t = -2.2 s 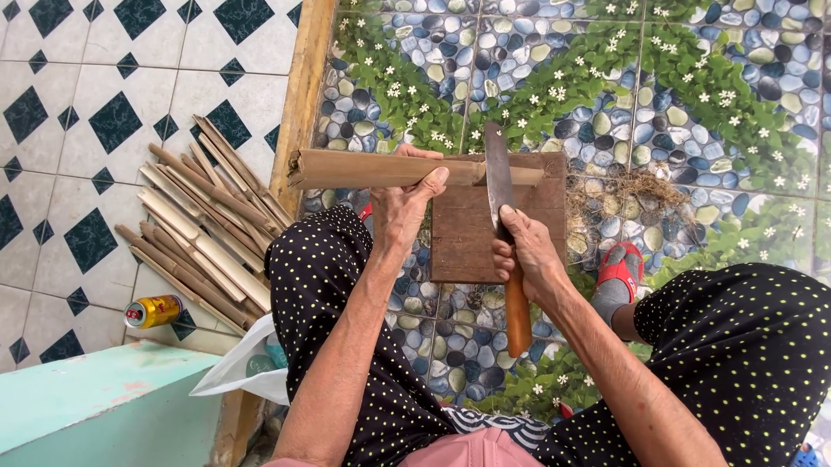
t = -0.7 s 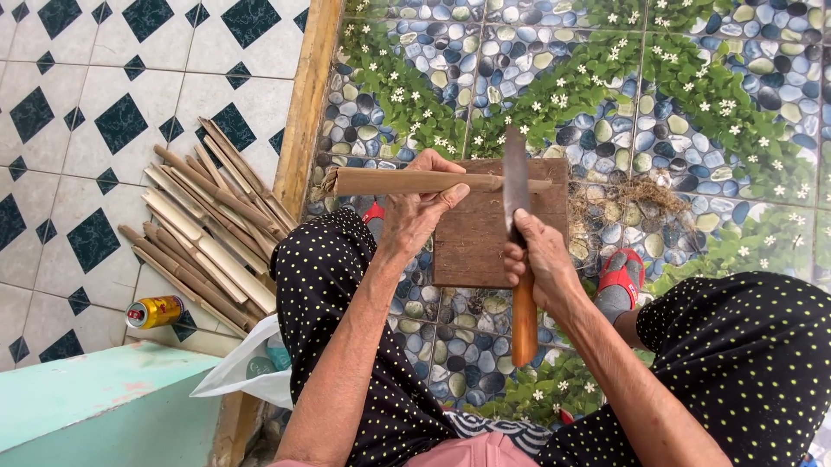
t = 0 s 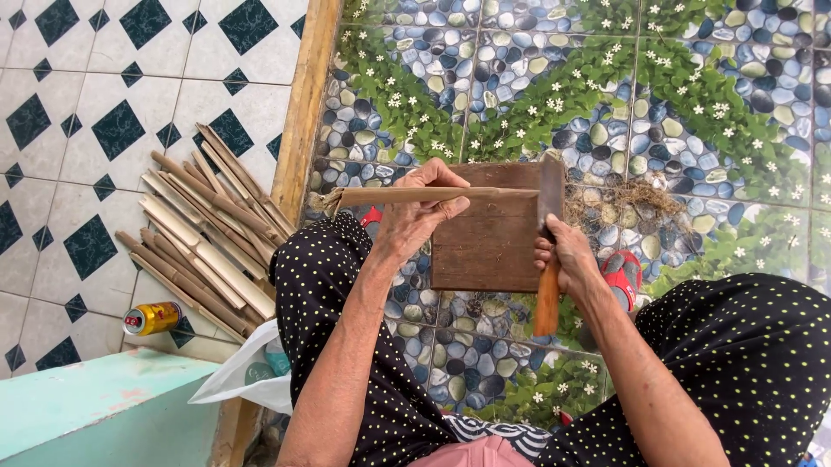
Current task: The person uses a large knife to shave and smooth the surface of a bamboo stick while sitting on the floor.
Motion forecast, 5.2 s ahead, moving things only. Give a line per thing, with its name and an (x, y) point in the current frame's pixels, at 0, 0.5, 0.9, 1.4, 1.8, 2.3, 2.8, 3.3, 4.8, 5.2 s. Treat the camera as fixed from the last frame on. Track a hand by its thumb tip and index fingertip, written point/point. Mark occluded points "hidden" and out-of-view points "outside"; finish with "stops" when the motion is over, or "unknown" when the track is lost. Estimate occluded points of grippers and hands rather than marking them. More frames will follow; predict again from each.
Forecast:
large knife with wooden handle: (549, 236) (515, 242) (508, 240) (524, 246) (504, 248) (518, 253) (518, 251) (518, 245) (513, 245) (517, 239)
split bamboo stick: (431, 195) (432, 188) (435, 187) (412, 167) (416, 168) (423, 171) (433, 175) (439, 173) (431, 172) (429, 173)
left hand: (468, 202)/(466, 188) (465, 194)/(462, 180) (470, 190)/(465, 177) (443, 163)/(426, 158) (451, 170)/(433, 163) (462, 179)/(446, 167) (463, 178)/(449, 164) (467, 179)/(449, 167) (463, 174)/(444, 166) (461, 171)/(441, 166)
right hand: (547, 212)/(545, 229) (514, 214)/(513, 234) (505, 214)/(505, 235) (519, 221)/(514, 240) (499, 220)/(499, 239) (519, 228)/(511, 243) (515, 227)/(511, 243) (513, 221)/(508, 236) (508, 220)/(502, 238) (515, 217)/(509, 232)

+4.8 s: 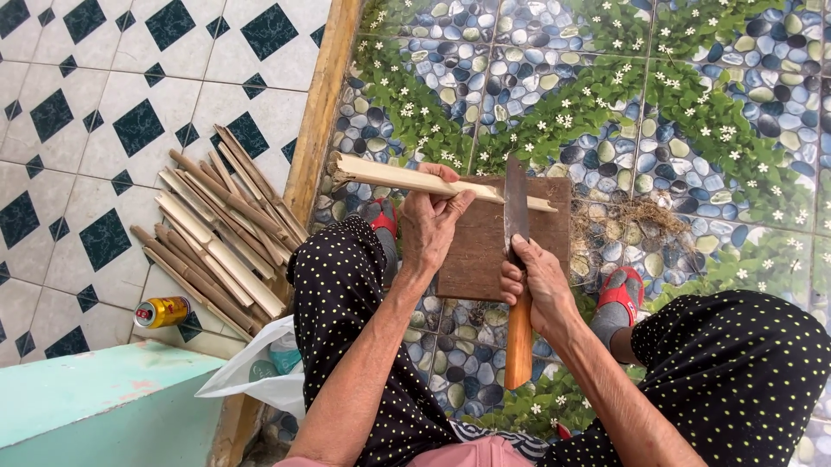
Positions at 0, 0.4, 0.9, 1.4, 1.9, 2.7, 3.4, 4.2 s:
large knife with wooden handle: (517, 259) (521, 254) (528, 250) (520, 252) (524, 249) (532, 248) (545, 246) (513, 261)
split bamboo stick: (441, 187) (440, 187) (445, 189) (440, 181) (454, 185) (465, 190) stops
left hand: (473, 190)/(454, 181) (470, 186)/(452, 181) (474, 190)/(456, 181) (441, 174)/(431, 168) (450, 183)/(440, 176) (464, 188)/(453, 179) (457, 184)/(449, 172) (463, 189)/(452, 178)
right hand: (513, 235)/(507, 251) (520, 232)/(513, 246) (529, 229)/(520, 240) (518, 228)/(512, 243) (526, 227)/(518, 242) (533, 227)/(526, 242) (545, 225)/(536, 238) (510, 242)/(504, 255)

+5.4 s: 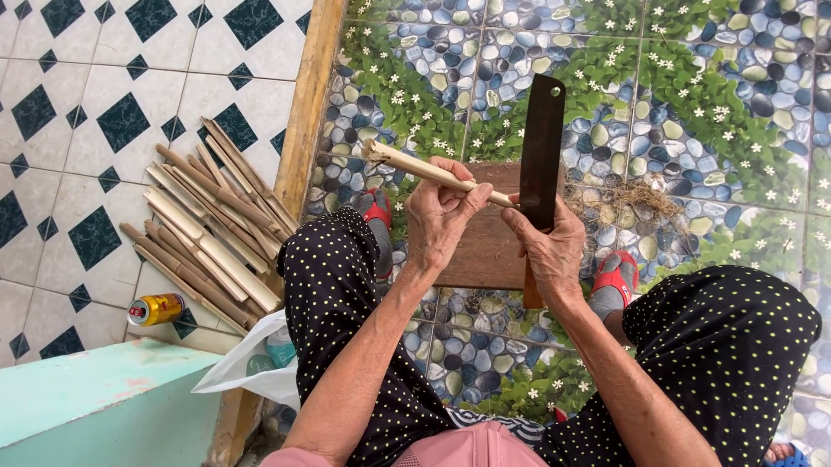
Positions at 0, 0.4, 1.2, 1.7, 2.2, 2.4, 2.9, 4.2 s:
large knife with wooden handle: (539, 195) (550, 188) (557, 186) (566, 193) (543, 222) (547, 220) (530, 232) (535, 200)
left hand: (485, 185)/(465, 180) (491, 180)/(471, 177) (505, 183)/(479, 182) (491, 178)/(469, 171) (466, 171)/(445, 163) (474, 178)/(451, 169) (458, 172)/(438, 167) (490, 191)/(461, 179)
right hand: (503, 210)/(514, 196) (515, 199)/(518, 198) (515, 197)/(519, 192) (533, 192)/(534, 195) (535, 213)/(529, 203) (549, 203)/(540, 199) (528, 210)/(517, 216) (506, 201)/(510, 209)

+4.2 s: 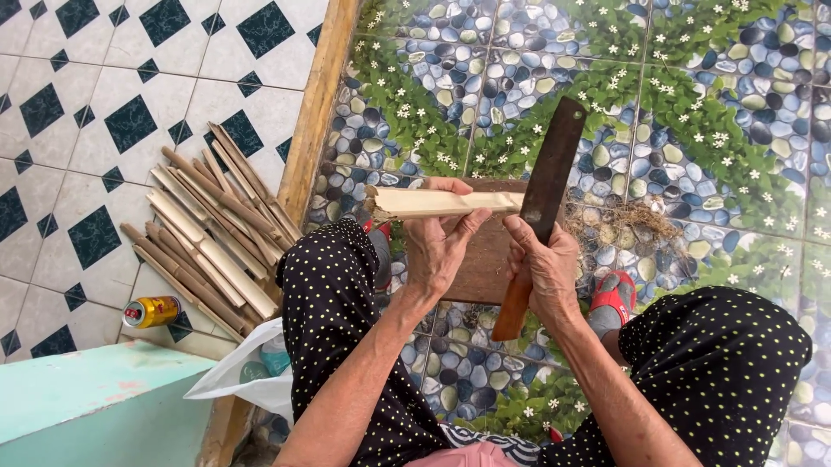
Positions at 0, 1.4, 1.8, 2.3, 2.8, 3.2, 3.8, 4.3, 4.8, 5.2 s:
large knife with wooden handle: (539, 218) (561, 217) (524, 246) (524, 234) (515, 245) (530, 243) (531, 241) (539, 245) (532, 246) (527, 241)
split bamboo stick: (454, 202) (462, 203) (448, 189) (439, 192) (460, 203) (463, 208) (461, 203) (463, 204) (469, 209) (459, 198)
left hand: (495, 208)/(467, 195) (495, 207)/(470, 194) (463, 187)/(442, 179) (459, 189)/(440, 187) (491, 207)/(471, 203) (492, 210)/(472, 207) (491, 206)/(473, 204) (490, 205)/(474, 202) (500, 212)/(481, 206) (486, 200)/(466, 196)
right hand: (510, 218)/(514, 226) (533, 214)/(537, 221) (521, 226)/(511, 235) (523, 240)/(515, 230) (524, 276)/(519, 249) (547, 271)/(536, 251) (543, 267)/(537, 252) (549, 274)/(542, 257) (541, 278)/(534, 256) (531, 278)/(526, 253)

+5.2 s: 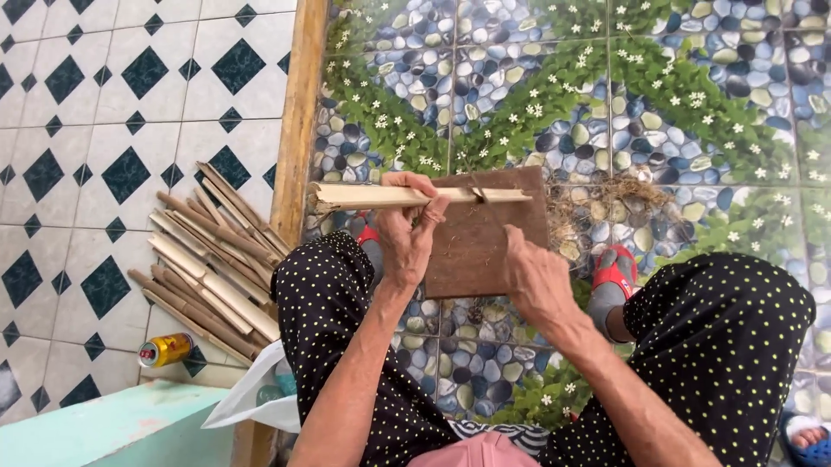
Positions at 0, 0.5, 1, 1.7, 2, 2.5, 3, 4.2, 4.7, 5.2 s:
large knife with wooden handle: (508, 228) (535, 224) (496, 226) (523, 225) (516, 219) (513, 222) (511, 223) (514, 233) (513, 229) (492, 216)
split bamboo stick: (421, 196) (424, 190) (425, 191) (438, 199) (440, 198) (446, 203) (446, 209) (409, 191) (408, 196) (416, 194)
left hand: (446, 193)/(428, 193) (430, 189)/(424, 178) (434, 190)/(433, 176) (446, 199)/(446, 188) (448, 201)/(449, 190) (454, 206)/(459, 197) (452, 214)/(459, 203) (446, 205)/(421, 189) (432, 193)/(422, 188) (435, 196)/(428, 195)
right hand: (517, 264)/(510, 240) (538, 246)/(542, 246) (501, 241)/(493, 226) (528, 248)/(528, 236) (522, 247)/(517, 228) (524, 242)/(520, 231) (524, 245)/(516, 233) (503, 240)/(501, 223) (510, 239)/(505, 232) (506, 238)/(498, 225)

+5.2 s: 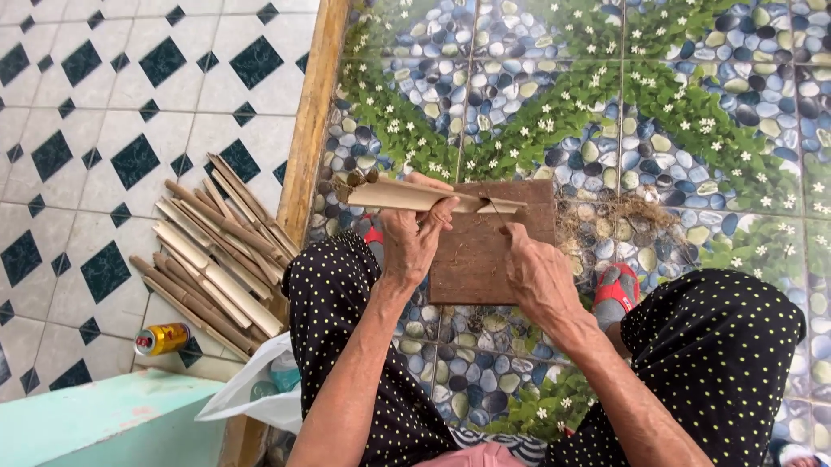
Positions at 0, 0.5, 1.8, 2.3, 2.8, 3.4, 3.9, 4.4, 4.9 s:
large knife with wooden handle: (504, 226) (515, 235) (527, 231) (579, 207) (545, 239) (534, 267) (530, 254) (499, 256) (524, 242)
split bamboo stick: (432, 198) (432, 199) (447, 203) (600, 173) (524, 217) (430, 207) (418, 202) (430, 204) (427, 201)
left hand: (451, 202)/(444, 200) (460, 198)/(451, 193) (475, 209)/(471, 206) (453, 205)/(456, 191) (517, 238)/(515, 210) (439, 201)/(434, 195) (432, 200)/(423, 192) (442, 201)/(432, 195) (433, 198)/(424, 191)
right hand: (517, 249)/(509, 235) (521, 252)/(514, 242) (501, 228)/(506, 211) (556, 200)/(553, 215) (542, 203)/(535, 219) (532, 261)/(532, 255) (525, 228)/(516, 239) (493, 231)/(489, 249) (512, 244)/(512, 242)

